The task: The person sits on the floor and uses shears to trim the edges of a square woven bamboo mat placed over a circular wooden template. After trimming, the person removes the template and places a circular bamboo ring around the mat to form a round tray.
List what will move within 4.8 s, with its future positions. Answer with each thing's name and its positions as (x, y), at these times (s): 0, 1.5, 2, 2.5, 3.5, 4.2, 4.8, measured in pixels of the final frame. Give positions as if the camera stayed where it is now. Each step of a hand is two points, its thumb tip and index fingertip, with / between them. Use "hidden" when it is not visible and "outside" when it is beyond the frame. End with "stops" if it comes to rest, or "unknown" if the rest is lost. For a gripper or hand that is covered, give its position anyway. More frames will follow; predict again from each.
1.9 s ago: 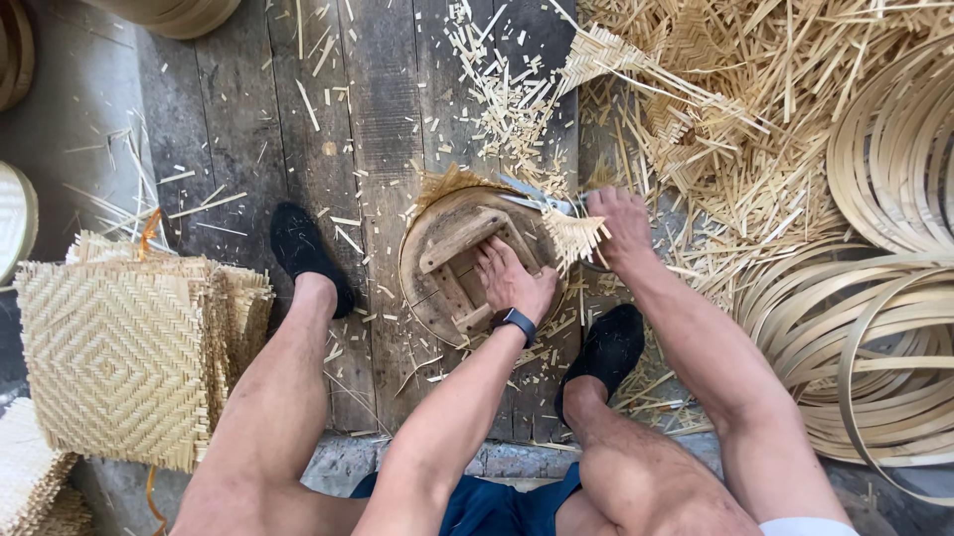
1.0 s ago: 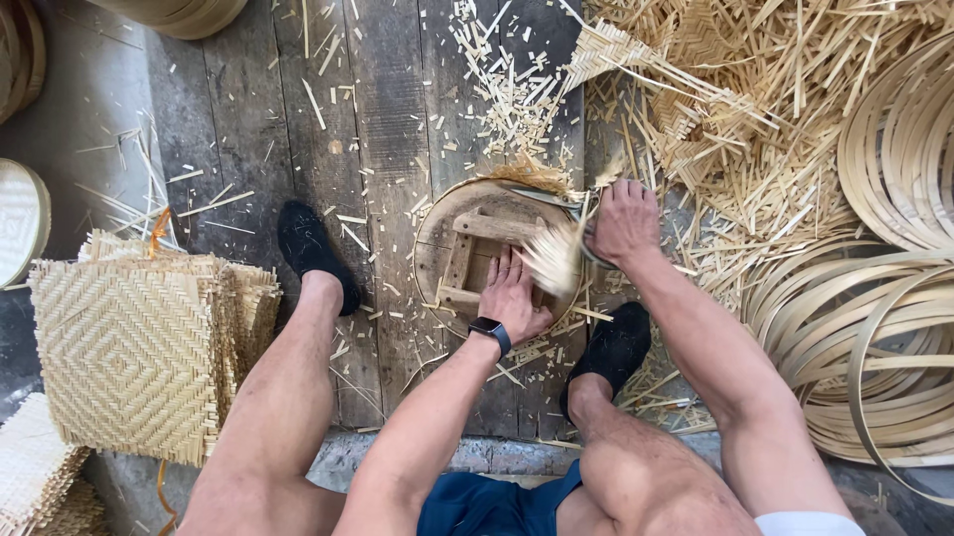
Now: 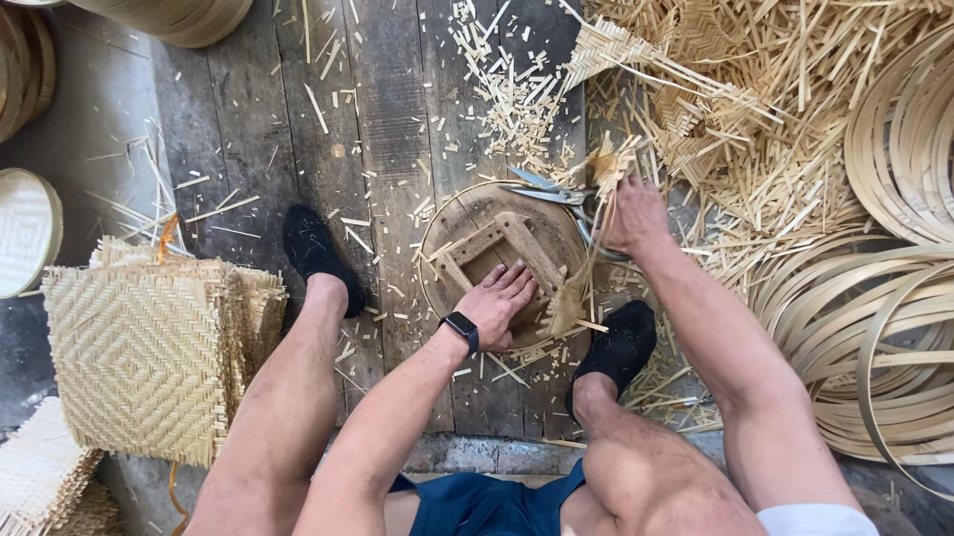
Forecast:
metal shears: (577, 201) (736, 162) stops
round wooden template: (504, 265) (499, 272) (500, 271) (512, 246) (487, 206) (607, 291) (566, 256)
round woven bamboo tray: (504, 265) (500, 268) (497, 270) (505, 249) (466, 210) (464, 224) outside
left hand: (501, 340)/(532, 280) (454, 201)/(440, 219) (425, 238)/(421, 245) (443, 283)/(441, 294) (450, 266)/(428, 264) (426, 269)/(435, 267) (393, 229)/(378, 180)
right hand: (600, 209)/(627, 199) (575, 284)/(584, 283) (574, 290)/(579, 290) (583, 264)/(589, 255) (511, 244)/(526, 216) (673, 287)/(644, 267) (637, 249)/(604, 221)

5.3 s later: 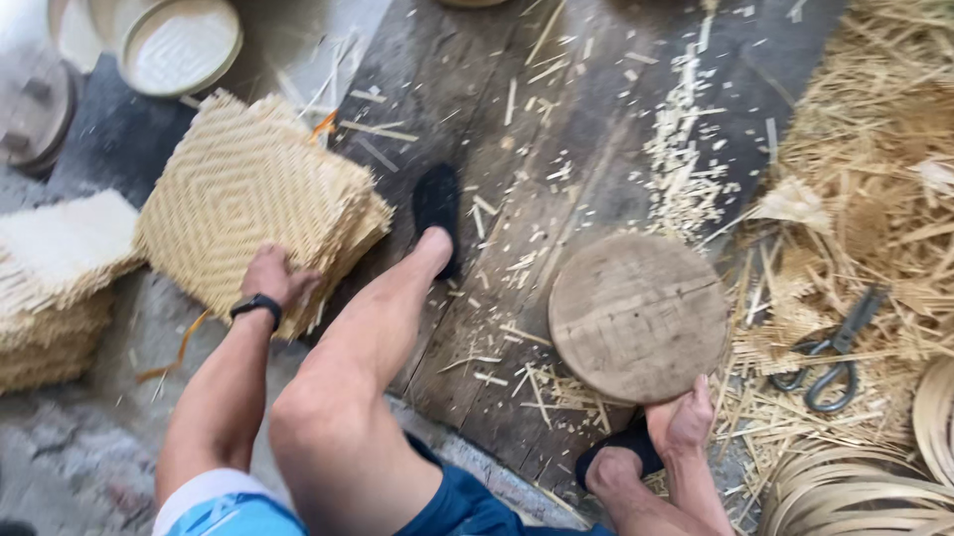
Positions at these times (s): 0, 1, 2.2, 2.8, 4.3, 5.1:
round wooden template: (638, 317) (599, 263) (599, 263) (599, 263) hidden hidden
square woven bamboo mat: (243, 205) (251, 206) (613, 277) (669, 275) (622, 272) (622, 272)
thin bamboo ring: hidden hidden hidden hidden outside (710, 298)
left hand: (314, 277)/(283, 261) (341, 234)/(339, 234) (534, 257)/(514, 243) (593, 316)/(590, 320) (587, 226)/(560, 181) (575, 191)/(583, 226)
right hand: (697, 368)/(675, 339) (639, 367)/(621, 368) (680, 327)/(695, 317) (596, 331)/(609, 296) outside (881, 330)/(878, 293)

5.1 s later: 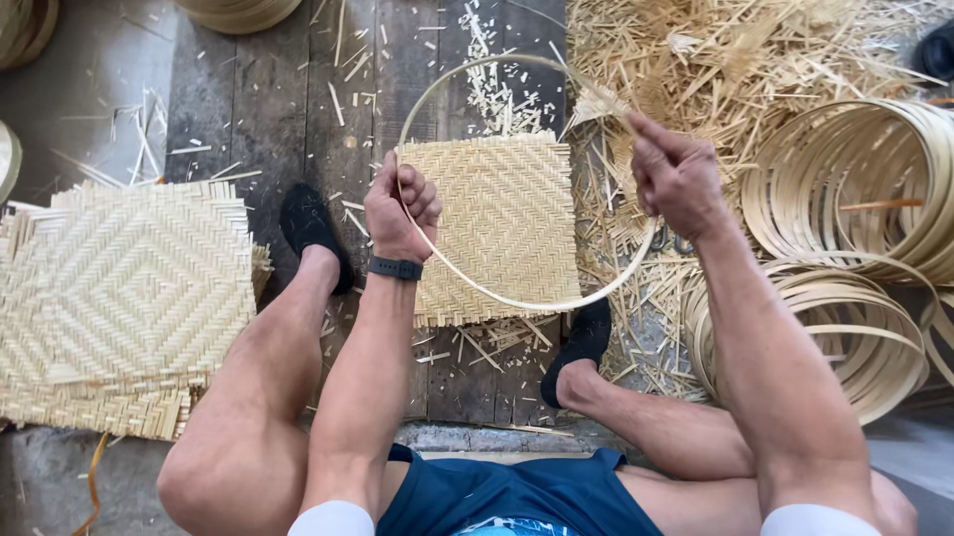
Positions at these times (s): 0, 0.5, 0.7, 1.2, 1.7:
thin bamboo ring: (528, 182) (472, 191) (468, 210) (465, 205) (475, 221)
left hand: (382, 150)/(404, 177) (370, 196)/(373, 193) (388, 224)/(378, 215) (390, 227)/(380, 223) (400, 237)/(392, 232)
right hand: (639, 140)/(624, 114) (562, 187)/(565, 168) (546, 205)/(544, 179) (540, 198)/(542, 187) (549, 211)/(556, 200)

